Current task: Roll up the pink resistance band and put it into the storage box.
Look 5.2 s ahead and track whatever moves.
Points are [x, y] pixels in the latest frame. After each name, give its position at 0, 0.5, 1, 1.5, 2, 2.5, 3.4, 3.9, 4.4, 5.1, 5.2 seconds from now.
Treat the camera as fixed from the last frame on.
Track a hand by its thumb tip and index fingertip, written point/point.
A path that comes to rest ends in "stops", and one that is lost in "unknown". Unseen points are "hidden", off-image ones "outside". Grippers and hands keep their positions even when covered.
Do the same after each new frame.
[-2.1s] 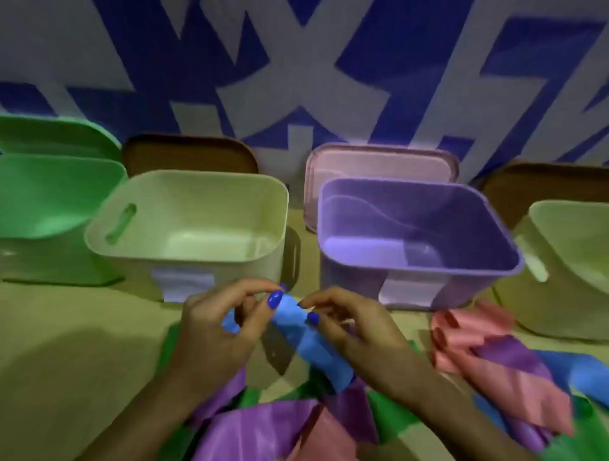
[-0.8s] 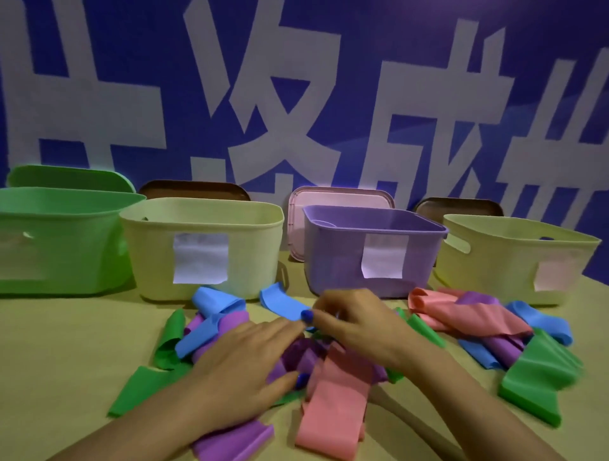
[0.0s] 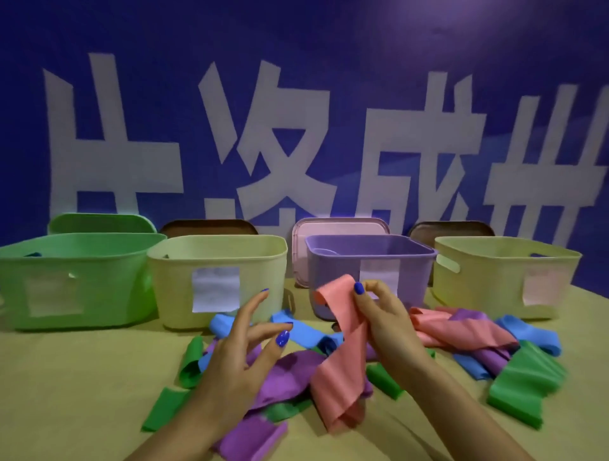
pink resistance band: [343, 356] [342, 353] [322, 311] [298, 355] [282, 414] [273, 400] [285, 417] [288, 413] [287, 403] [291, 394] [289, 396]
left hand: [294, 335]/[272, 289] [340, 419]/[333, 384] [241, 328]/[234, 330] [216, 321]/[229, 293] [220, 308]/[205, 284] [233, 303]/[230, 300] [249, 314]/[252, 312] [288, 344]/[295, 334] [303, 349]/[304, 351] [292, 343]/[303, 358] [293, 345]/[306, 353]
right hand: [352, 287]/[350, 295] [366, 277]/[355, 273] [381, 284]/[392, 282] [352, 299]/[352, 279] [345, 371]/[342, 352] [313, 341]/[317, 345] [306, 433]/[326, 446] [300, 344]/[301, 317] [296, 342]/[299, 352] [297, 326]/[300, 338] [291, 339]/[297, 346]

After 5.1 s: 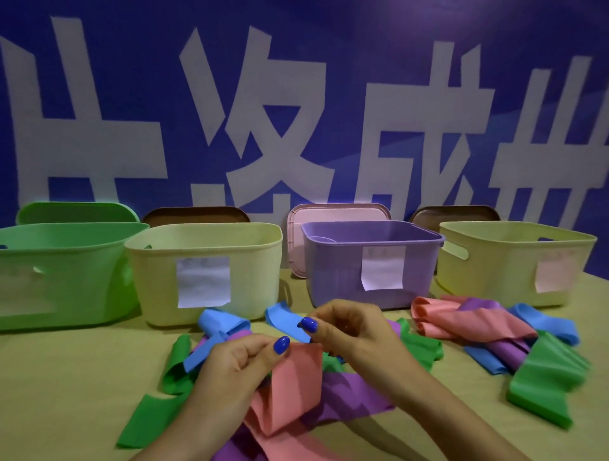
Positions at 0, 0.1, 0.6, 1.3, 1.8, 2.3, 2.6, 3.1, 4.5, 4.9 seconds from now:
left hand: [290, 342]/[304, 359] [292, 345]/[307, 354] [290, 347]/[272, 378] [293, 351]/[298, 357] [308, 346]/[307, 350] [296, 368]/[304, 348] [298, 362]/[307, 343] [305, 365]/[305, 348] [287, 354]/[286, 327] [298, 373]/[289, 340]
right hand: [296, 323]/[300, 336] [290, 339]/[296, 346] [288, 344]/[302, 355] [300, 334]/[299, 348] [297, 342]/[298, 349] [300, 347]/[302, 349] [299, 348]/[293, 342] [298, 361]/[305, 351] [290, 343]/[288, 340] [289, 342]/[290, 320]

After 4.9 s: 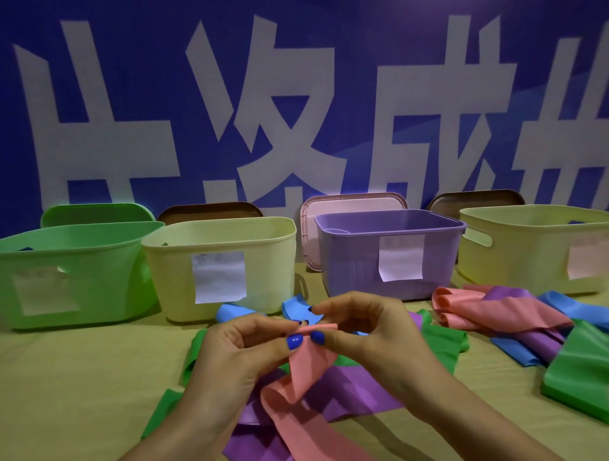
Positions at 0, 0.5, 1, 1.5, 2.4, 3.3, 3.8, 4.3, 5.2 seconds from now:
pink resistance band: [304, 385] [306, 385] [304, 388] [307, 387] [303, 388] [300, 378] [304, 375] [299, 376] [307, 371]
left hand: [318, 366]/[306, 333] [308, 352]/[307, 331] [308, 349]/[308, 333] [306, 342]/[309, 334] [303, 352]/[309, 332] [318, 357]/[302, 330] [313, 356]/[307, 318] [309, 347]/[310, 324] [325, 345]/[305, 329]
right hand: [307, 335]/[307, 312] [310, 338]/[310, 308] [312, 349]/[315, 348] [312, 346]/[315, 339] [320, 344]/[310, 334] [309, 336]/[306, 330] [307, 336]/[301, 318] [308, 339]/[298, 329] [311, 334]/[310, 323]

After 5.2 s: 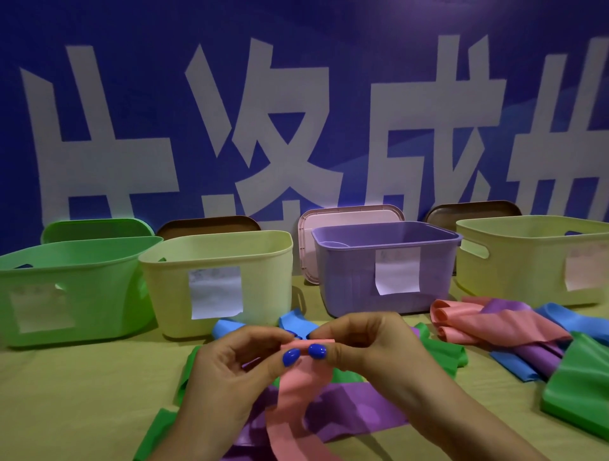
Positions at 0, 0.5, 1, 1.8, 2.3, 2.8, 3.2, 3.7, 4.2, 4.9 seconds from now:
pink resistance band: [300, 390] [298, 392] [291, 399] [296, 397] [303, 397] [309, 396] [307, 395] [304, 394] [307, 393] [312, 398]
left hand: [318, 363]/[298, 347] [307, 392]/[300, 344] [296, 358]/[294, 329] [304, 366]/[298, 336] [303, 368]/[308, 342] [301, 365]/[306, 337] [299, 362]/[299, 329] [296, 356]/[301, 338] [295, 364]/[301, 343] [305, 365]/[310, 364]
right hand: [304, 351]/[303, 341] [306, 370]/[304, 333] [297, 370]/[292, 350] [296, 362]/[292, 346] [302, 361]/[300, 344] [309, 348]/[302, 337] [309, 347]/[299, 338] [304, 345]/[296, 343] [310, 350]/[315, 320] [311, 357]/[314, 314]

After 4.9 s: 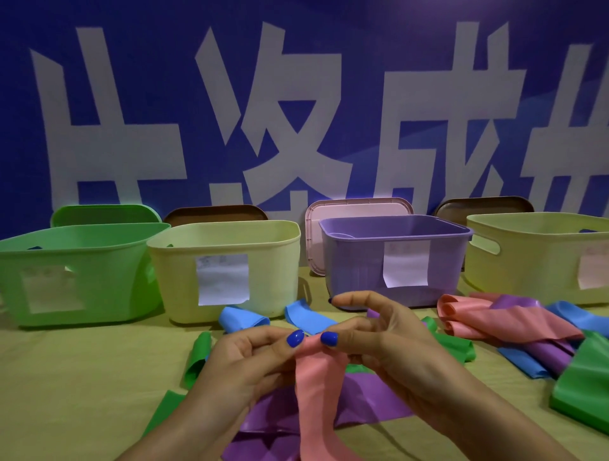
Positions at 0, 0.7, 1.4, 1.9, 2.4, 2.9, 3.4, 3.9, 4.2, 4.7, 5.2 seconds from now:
pink resistance band: [320, 385] [317, 387] [320, 390] [315, 389] [321, 370] outside hidden outside [316, 367] [299, 374] [297, 367]
left hand: [313, 353]/[318, 352] [311, 361]/[295, 312] [312, 362]/[300, 299] [324, 368]/[308, 320] [362, 424]/[394, 388] unknown
right hand: [319, 345]/[323, 302] [321, 355]/[323, 314] [319, 353]/[314, 320] [310, 343]/[291, 341] [324, 264]/[305, 250] [473, 253]/[443, 212] unknown

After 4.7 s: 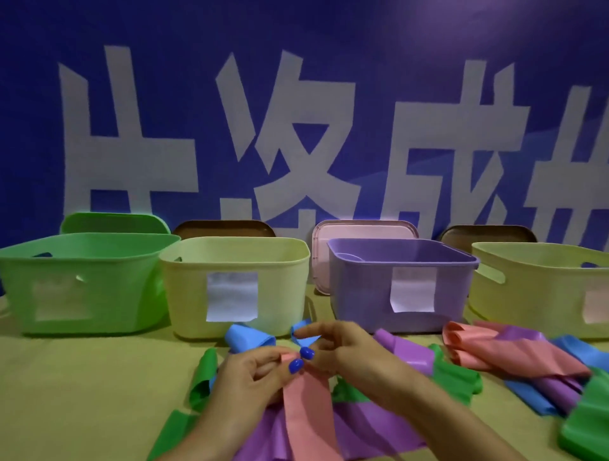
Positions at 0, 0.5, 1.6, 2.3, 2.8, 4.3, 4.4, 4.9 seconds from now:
pink resistance band: [307, 399] [307, 392] [325, 399] [323, 405] [323, 400] [324, 413] stops
left hand: [301, 367]/[308, 359] [304, 382]/[311, 366] [323, 386]/[308, 351] [308, 367]/[311, 359] [301, 371]/[304, 362] [320, 370]/[310, 351] [321, 370]/[308, 353] [317, 385]/[300, 341]
right hand: [304, 355]/[293, 341] [309, 368]/[308, 337] [318, 351]/[313, 334] [313, 353]/[309, 342] [314, 357]/[314, 346] [315, 356]/[309, 345] [316, 357]/[309, 347] [320, 375]/[310, 343]

